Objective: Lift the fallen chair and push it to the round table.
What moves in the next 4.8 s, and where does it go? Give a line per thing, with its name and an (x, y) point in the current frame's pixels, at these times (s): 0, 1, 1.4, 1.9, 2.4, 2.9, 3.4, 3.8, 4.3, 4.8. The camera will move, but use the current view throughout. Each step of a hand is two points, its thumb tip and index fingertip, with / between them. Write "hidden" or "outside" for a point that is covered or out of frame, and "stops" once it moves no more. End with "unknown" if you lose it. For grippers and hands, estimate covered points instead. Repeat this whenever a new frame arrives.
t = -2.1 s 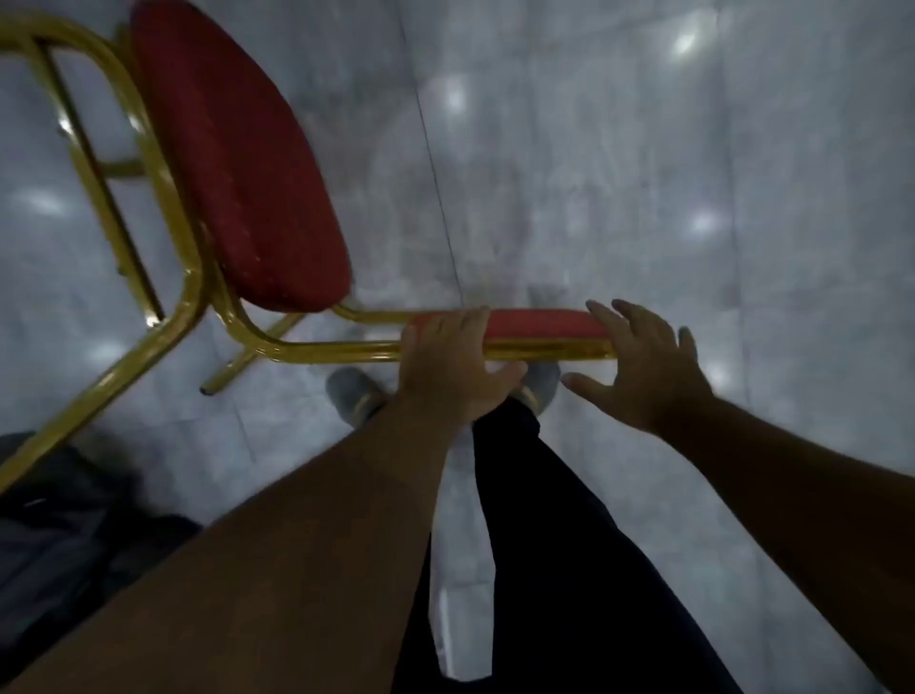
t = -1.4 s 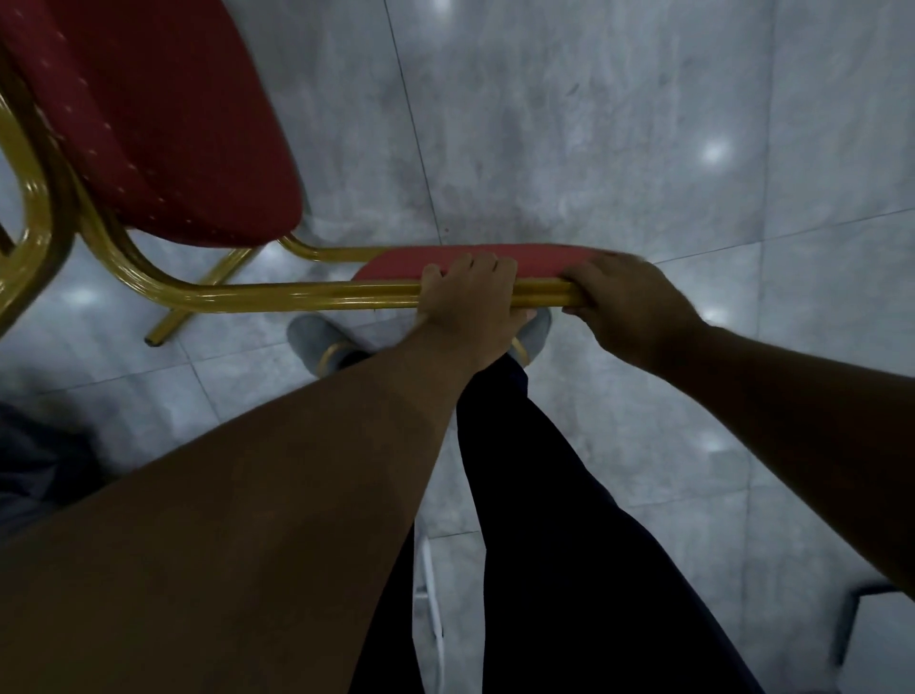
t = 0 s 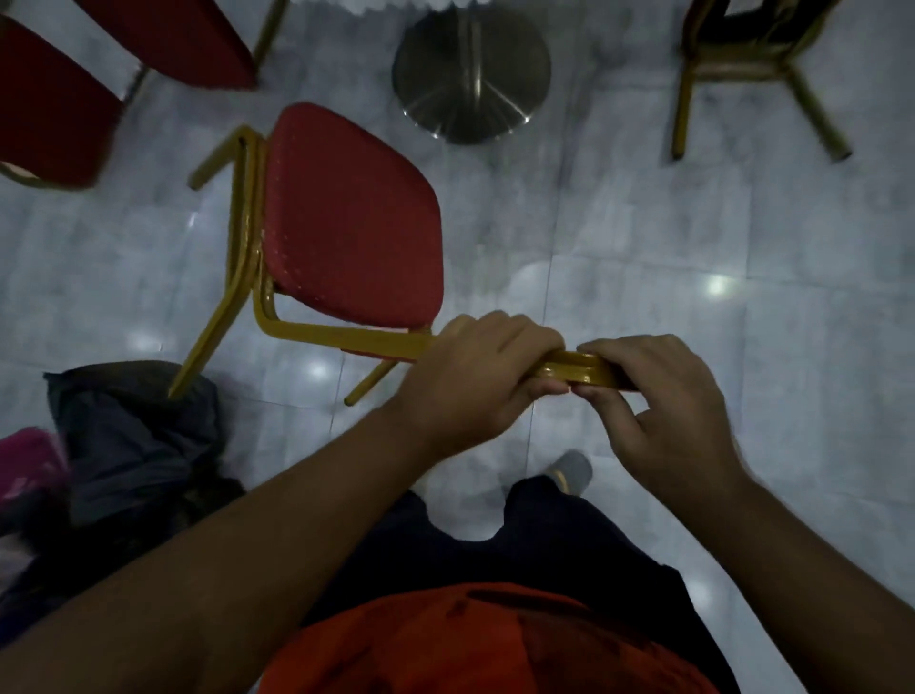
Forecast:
red padded chair with gold frame: (357, 258) outside outside (101, 256) (185, 238) (258, 151) (266, 78) (259, 35) (255, 6) (443, 184)
left hand: (564, 377)/(548, 348) (62, 489)/(49, 446) (104, 444)/(75, 415) (159, 411)/(129, 376) (199, 397)/(184, 358) (248, 278)/(237, 270) (263, 190)/(243, 204) (267, 117)/(246, 131) (260, 83)/(241, 100) (520, 86)/(499, 100)
right hand: (582, 383)/(583, 354) (96, 486)/(210, 401) (149, 471)/(244, 405) (185, 472)/(296, 421) (206, 424)/(309, 383) (292, 275)/(344, 282) (309, 197)/(362, 212) (308, 113)/(363, 140) (302, 81)/(366, 121) (574, 143)/(610, 155)

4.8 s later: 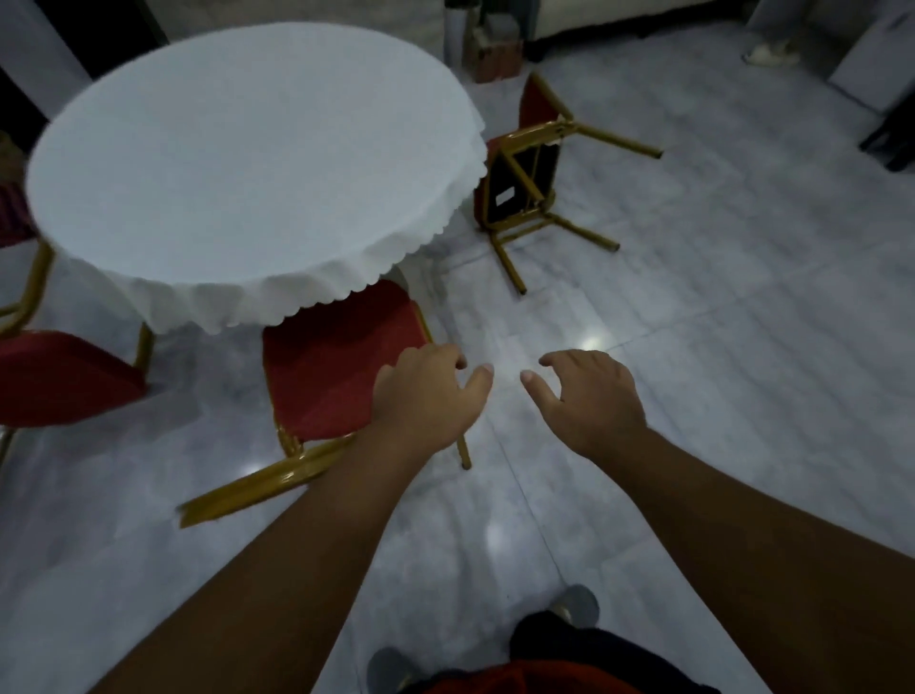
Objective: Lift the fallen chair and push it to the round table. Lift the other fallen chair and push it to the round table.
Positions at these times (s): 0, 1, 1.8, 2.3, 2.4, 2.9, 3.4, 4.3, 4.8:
left hand: (486, 363)/(465, 367) (772, 124)/(743, 117) (785, 29)/(757, 28) outside outside outside outside (544, 80)/(536, 93) (542, 66)/(538, 73)
right hand: (527, 371)/(542, 360) (816, 129)/(830, 129) (814, 21)/(816, 20) outside outside outside outside (541, 78)/(528, 85) (543, 65)/(537, 69)

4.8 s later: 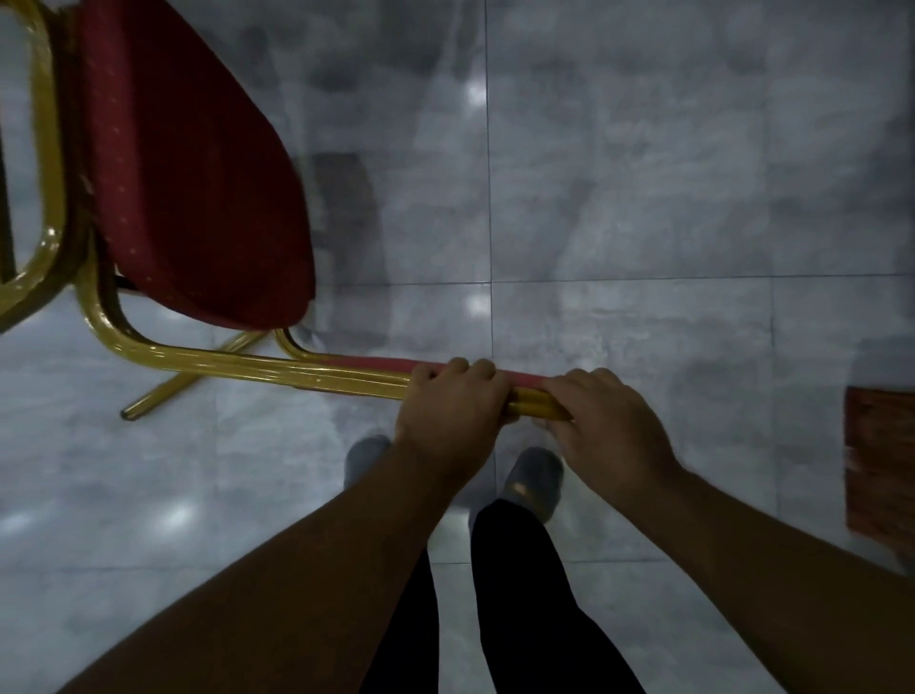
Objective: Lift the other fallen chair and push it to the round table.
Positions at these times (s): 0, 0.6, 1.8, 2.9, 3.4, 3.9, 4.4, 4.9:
red padded chair with gold frame: (214, 229) outside outside outside outside outside outside outside
left hand: (518, 403)/(506, 384) outside unknown
right hand: (535, 417)/(538, 393) outside/(190, 659) unknown

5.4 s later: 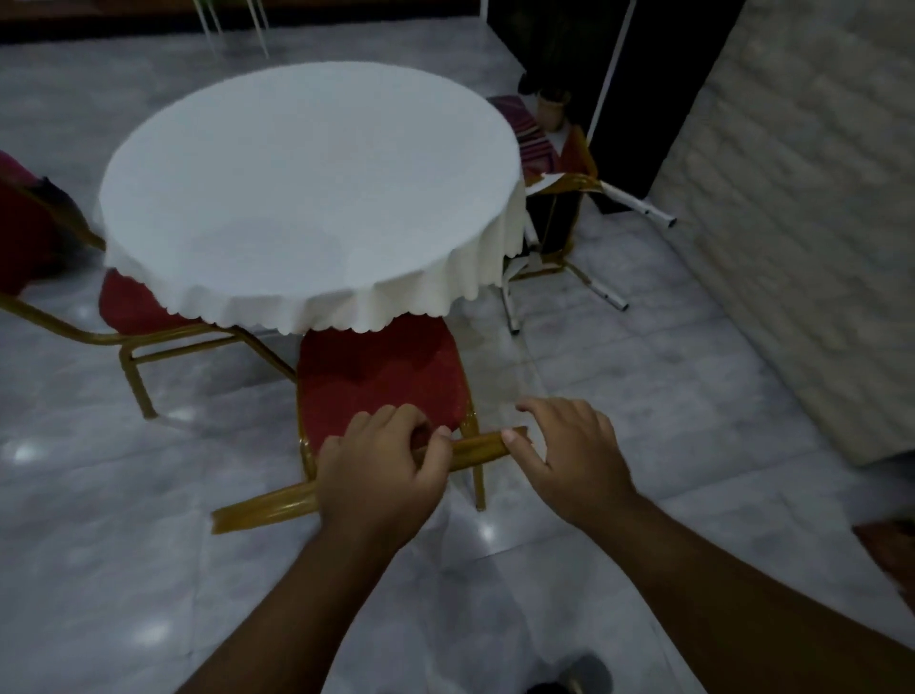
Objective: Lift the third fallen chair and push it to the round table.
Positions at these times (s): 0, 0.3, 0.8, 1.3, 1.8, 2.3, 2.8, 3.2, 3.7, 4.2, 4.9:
red and gold chair with white-wrapped legs: (558, 212) (558, 212) (558, 212) (558, 212) (558, 212) (558, 212) (558, 212) (558, 212) (550, 222) (551, 222) (552, 171)
left hand: (438, 428)/(428, 433) (669, 356)/(632, 353) (788, 234)/(750, 225) (808, 155)/(775, 155) (776, 98)/(745, 105) (723, 69)/(695, 83) (654, 78)/(639, 90) (607, 103)/(596, 113) (589, 144)/(580, 152) (585, 146)/(578, 149) (596, 80)/(589, 85)
right hand: (513, 430)/(517, 411) (731, 386)/(729, 372) (834, 251)/(839, 238) (858, 158)/(854, 160) (818, 94)/(810, 90) (745, 61)/(732, 62) (667, 71)/(651, 65) (612, 87)/(597, 82) (588, 136)/(570, 138) (582, 135)/(573, 140) (596, 67)/(585, 72)

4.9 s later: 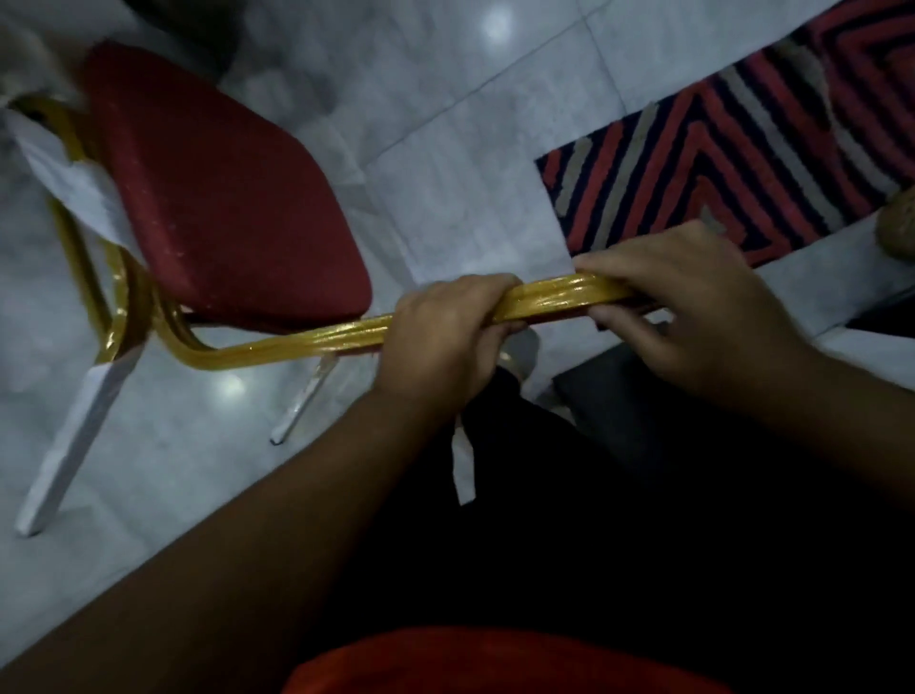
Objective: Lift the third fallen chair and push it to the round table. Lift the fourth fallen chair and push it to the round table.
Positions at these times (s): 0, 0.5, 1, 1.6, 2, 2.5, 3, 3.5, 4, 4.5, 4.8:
red and gold chair with white-wrapped legs: (250, 236) (108, 311) outside outside outside (35, 376) (88, 283) (99, 227) (78, 213) (95, 201) (95, 201)
left hand: (517, 320)/(516, 292) (131, 602)/(108, 511) outside outside outside outside outside outside outside outside unknown
right hand: (594, 308)/(582, 262) (226, 611)/(300, 502) outside outside outside outside outside outside outside outside unknown

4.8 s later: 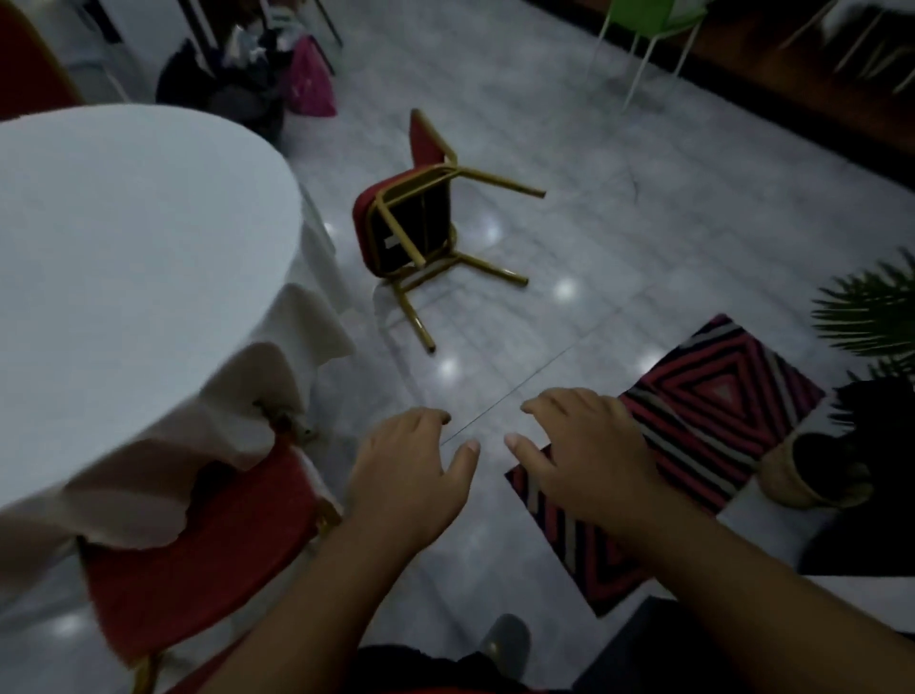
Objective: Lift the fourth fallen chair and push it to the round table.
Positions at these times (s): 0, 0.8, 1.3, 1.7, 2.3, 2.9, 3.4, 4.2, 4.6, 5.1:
red padded chair with gold frame: (412, 217) (412, 217) (412, 217) (412, 217) (412, 217) (412, 217) (412, 217) (422, 215) (421, 205) (427, 140)
left hand: (474, 433)/(451, 407) (625, 151)/(607, 153) (656, 72)/(633, 75) (629, 24)/(607, 30) outside (478, 1)/(459, 13) (433, 57)/(426, 70) (422, 118)/(418, 128) (427, 108)/(424, 116) (437, 27)/(433, 37)
right hand: (513, 434)/(522, 409) (655, 147)/(663, 146) (687, 53)/(684, 53) (646, 7)/(642, 10) outside outside (432, 51)/(421, 60) (422, 113)/(415, 122) (424, 102)/(415, 108) (427, 10)/(417, 20)

